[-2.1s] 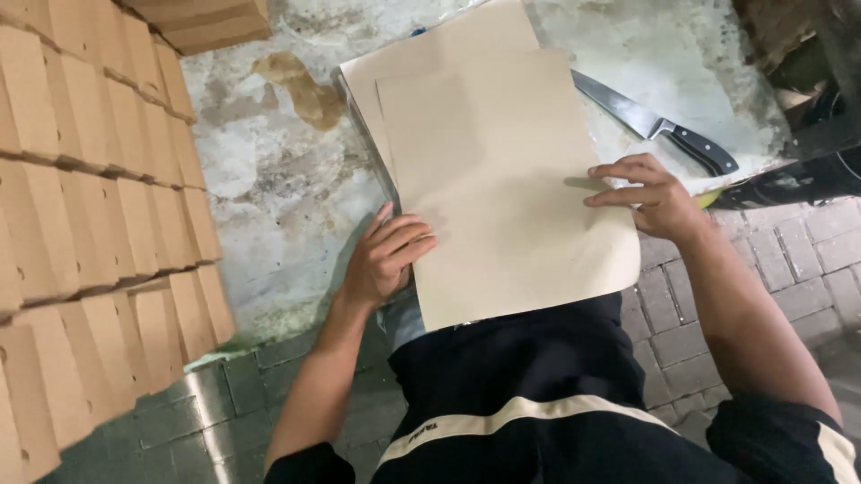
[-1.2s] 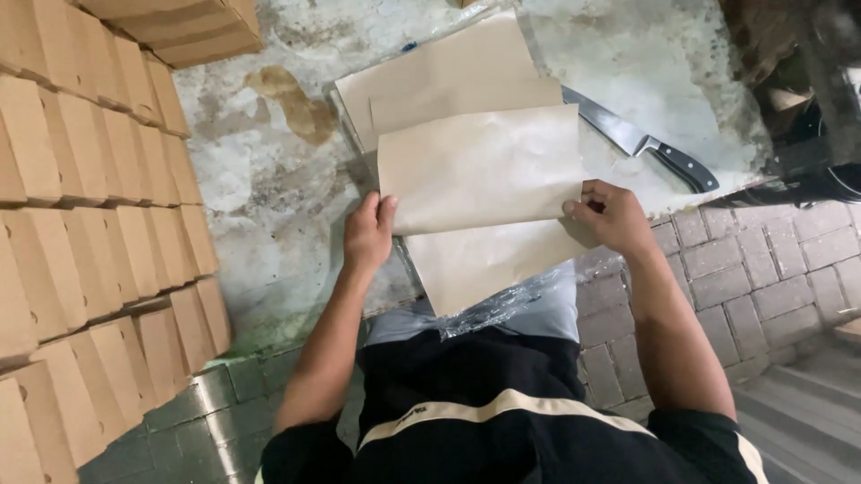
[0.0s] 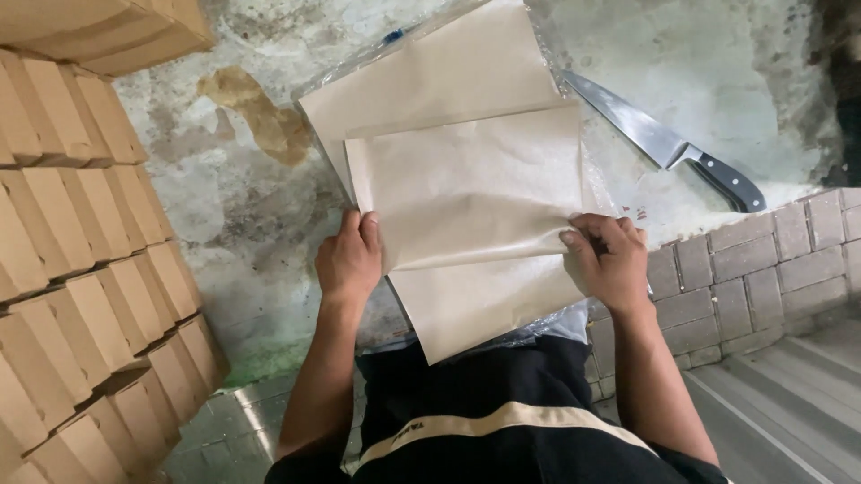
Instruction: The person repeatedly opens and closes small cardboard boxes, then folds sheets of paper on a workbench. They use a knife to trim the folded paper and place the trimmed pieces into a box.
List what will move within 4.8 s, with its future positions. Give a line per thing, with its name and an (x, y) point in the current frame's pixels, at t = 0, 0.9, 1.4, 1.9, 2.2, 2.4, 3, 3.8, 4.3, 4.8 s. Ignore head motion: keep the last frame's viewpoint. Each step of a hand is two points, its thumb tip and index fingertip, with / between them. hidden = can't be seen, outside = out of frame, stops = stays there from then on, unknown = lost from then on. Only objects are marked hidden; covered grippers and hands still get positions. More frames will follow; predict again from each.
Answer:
left hand: (375, 217)/(367, 229) (390, 227)/(362, 213) (493, 204)/(476, 145) (485, 198)/(484, 134) (486, 199)/(483, 129) (484, 199)/(480, 127) (484, 200)/(479, 123) (486, 198)/(477, 123) (484, 197)/(476, 125) (463, 247)/(454, 194)
right hand: (561, 236)/(574, 223) (570, 228)/(576, 214) (565, 229)/(578, 210) (558, 239)/(580, 207) (557, 237)/(579, 210) (558, 236)/(579, 209) (558, 236)/(579, 208) (520, 253)/(548, 211) (455, 261)/(497, 198) (461, 262)/(503, 200)

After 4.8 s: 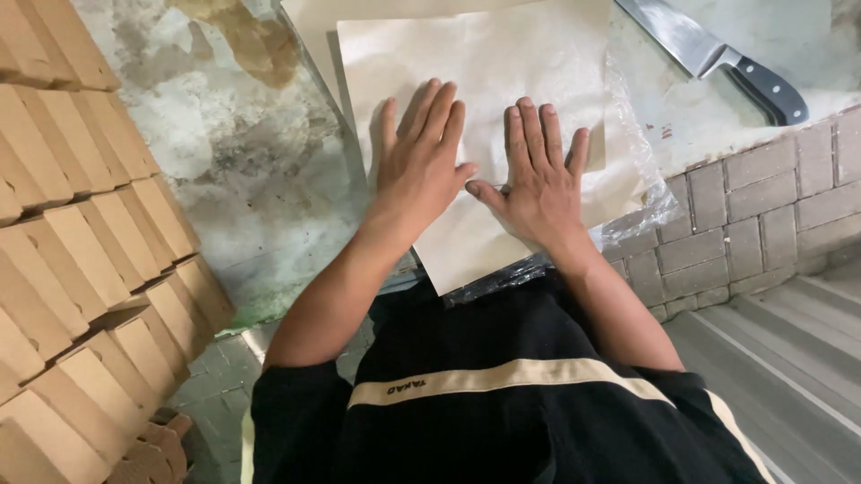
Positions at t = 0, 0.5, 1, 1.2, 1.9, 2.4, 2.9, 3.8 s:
folded brown paper sheet: (476, 97) (479, 97) (484, 104) (505, 100) (518, 95) (521, 101) (515, 97) (505, 107)
left hand: (470, 168)/(459, 104) (432, 190)/(401, 116) (387, 193)/(368, 181) (400, 187)/(391, 172) (487, 205)/(498, 173) (411, 217)/(414, 189) (504, 223)/(507, 177) (467, 221)/(467, 192)
right hand: (468, 182)/(514, 110) (468, 187)/(514, 112) (471, 187)/(518, 109) (492, 179)/(543, 100) (512, 177)/(560, 102) (514, 180)/(561, 102) (506, 179)/(553, 103) (604, 185)/(616, 135)

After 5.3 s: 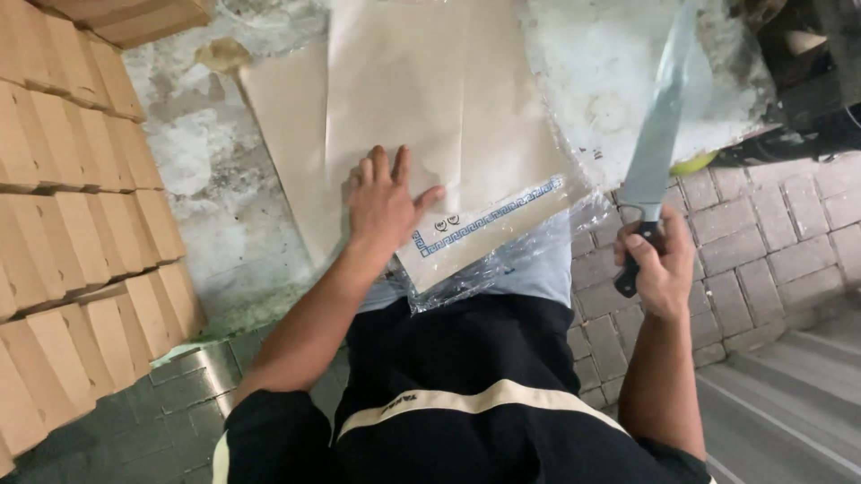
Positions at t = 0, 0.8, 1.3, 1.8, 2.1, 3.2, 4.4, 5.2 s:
folded brown paper sheet: (397, 101) (420, 130) (447, 140) (450, 131) (445, 126) (445, 124) (452, 167) (460, 184)
black-handled kitchen knife: (650, 175) (568, 300) (549, 277) (526, 257) (532, 254) (534, 251) (533, 250) (576, 241)
large flat brown paper sheet: (484, 121) (484, 121) (484, 121) (484, 121) (484, 121) (484, 121) (525, 163) (523, 181)
left hand: (441, 187)/(405, 150) (464, 207)/(456, 206) (514, 225)/(496, 187) (526, 209)/(517, 158) (521, 203)/(510, 148) (519, 205)/(511, 148) (517, 231)/(515, 170) (516, 197)/(510, 140)
right hand: (632, 237)/(642, 205) (579, 347)/(578, 325) (555, 331)/(561, 299) (524, 310)/(525, 294) (530, 304)/(524, 296) (533, 300)/(527, 299) (528, 300)/(517, 296) (562, 292)/(554, 279)

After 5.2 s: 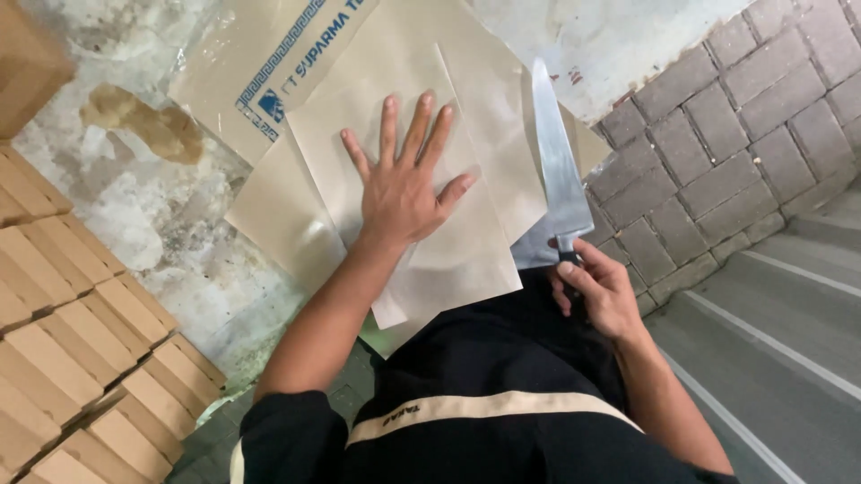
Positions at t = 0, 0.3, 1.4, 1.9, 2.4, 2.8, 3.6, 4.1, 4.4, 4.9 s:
folded brown paper sheet: (406, 181) (396, 192) (402, 193) (410, 193) (409, 188) (418, 215) stops
black-handled kitchen knife: (565, 202) (565, 246) (501, 224) (502, 216) (499, 212) (514, 220) (511, 222) (510, 212) (507, 207) (509, 203)
large flat brown paper sheet: (484, 148) (486, 165) (509, 137) (509, 137) (509, 137) (430, 78) stops
left hand: (477, 177)/(450, 108) (465, 236)/(458, 135) (477, 165)/(479, 97) (482, 172)/(484, 96) (484, 173)/(488, 89) (491, 165)/(473, 95) (493, 169)/(483, 90) stops
right hand: (562, 265)/(550, 248) (574, 308)/(569, 301) (500, 276)/(498, 278) (496, 269)/(498, 266) (489, 269)/(486, 269) (515, 272)/(502, 266) (507, 273)/(495, 265) (505, 265)/(495, 253) (504, 261)/(498, 254) (507, 254)/(498, 248)

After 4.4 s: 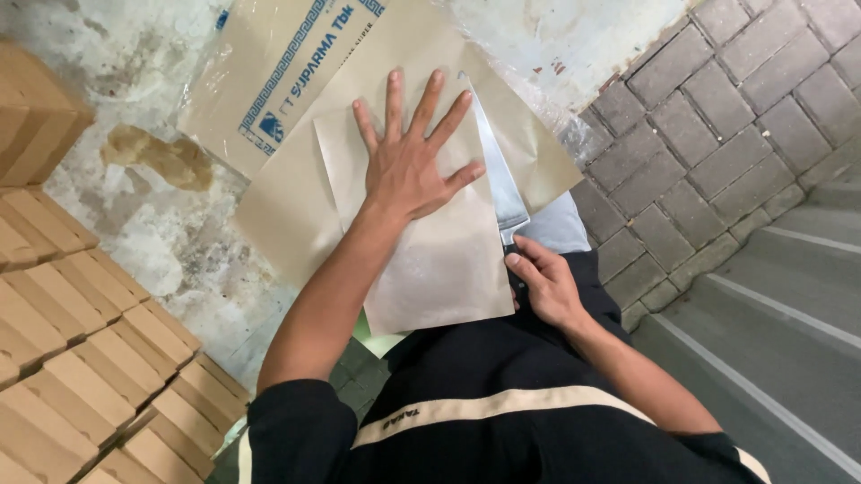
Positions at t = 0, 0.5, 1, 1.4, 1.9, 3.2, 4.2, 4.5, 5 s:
folded brown paper sheet: (417, 215) (416, 217) (412, 222) (407, 222) (405, 220) (363, 119) (362, 136) (384, 153) (378, 128)
black-handled kitchen knife: (506, 202) (505, 196) (539, 177) (627, 82) outside outside stops
large flat brown paper sheet: (414, 81) (414, 81) (414, 81) (302, 221) (286, 246) (260, 155) stops
left hand: (484, 166)/(468, 92) (484, 167)/(467, 93) (481, 172)/(465, 98) (470, 173)/(433, 89) (354, 189)/(303, 167) (294, 87)/(282, 71) (322, 245)/(338, 246) (361, 239)/(365, 236) (355, 219)/(347, 228)
right hand: (510, 256)/(503, 250) (511, 248)/(502, 243) (535, 237)/(530, 238) (647, 150)/(659, 93) (596, 3)/outside (417, 113)/(424, 30) (493, 140)/(497, 114) (482, 169)/(477, 165) (480, 149)/(489, 143)

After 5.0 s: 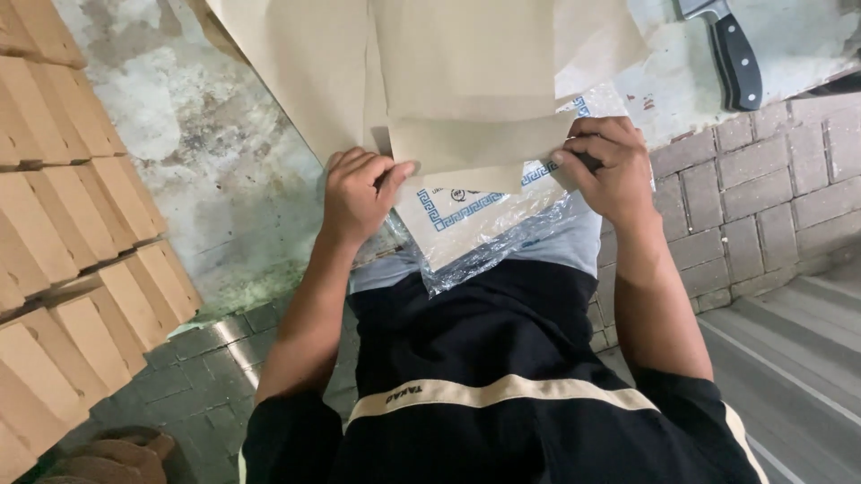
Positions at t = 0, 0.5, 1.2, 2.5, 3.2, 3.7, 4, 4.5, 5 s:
folded brown paper sheet: (474, 87) (469, 81) (466, 83) (470, 82) (470, 79) (474, 73) (472, 79) (491, 80) (514, 78)
left hand: (415, 168)/(397, 174) (406, 140)/(389, 153) (408, 151)/(387, 172) (405, 134)/(383, 162) (465, 139)/(432, 107) (465, 145)/(431, 83) (470, 154)/(413, 80) (426, 158)/(342, 87) (481, 175)/(488, 128)
right hand: (554, 152)/(563, 151) (544, 137)/(559, 147) (544, 124)/(561, 144) (537, 134)/(557, 147) (537, 136)/(558, 145) (471, 147)/(504, 132) (477, 149)/(516, 130) (525, 158)/(574, 130) (569, 159)/(619, 123)

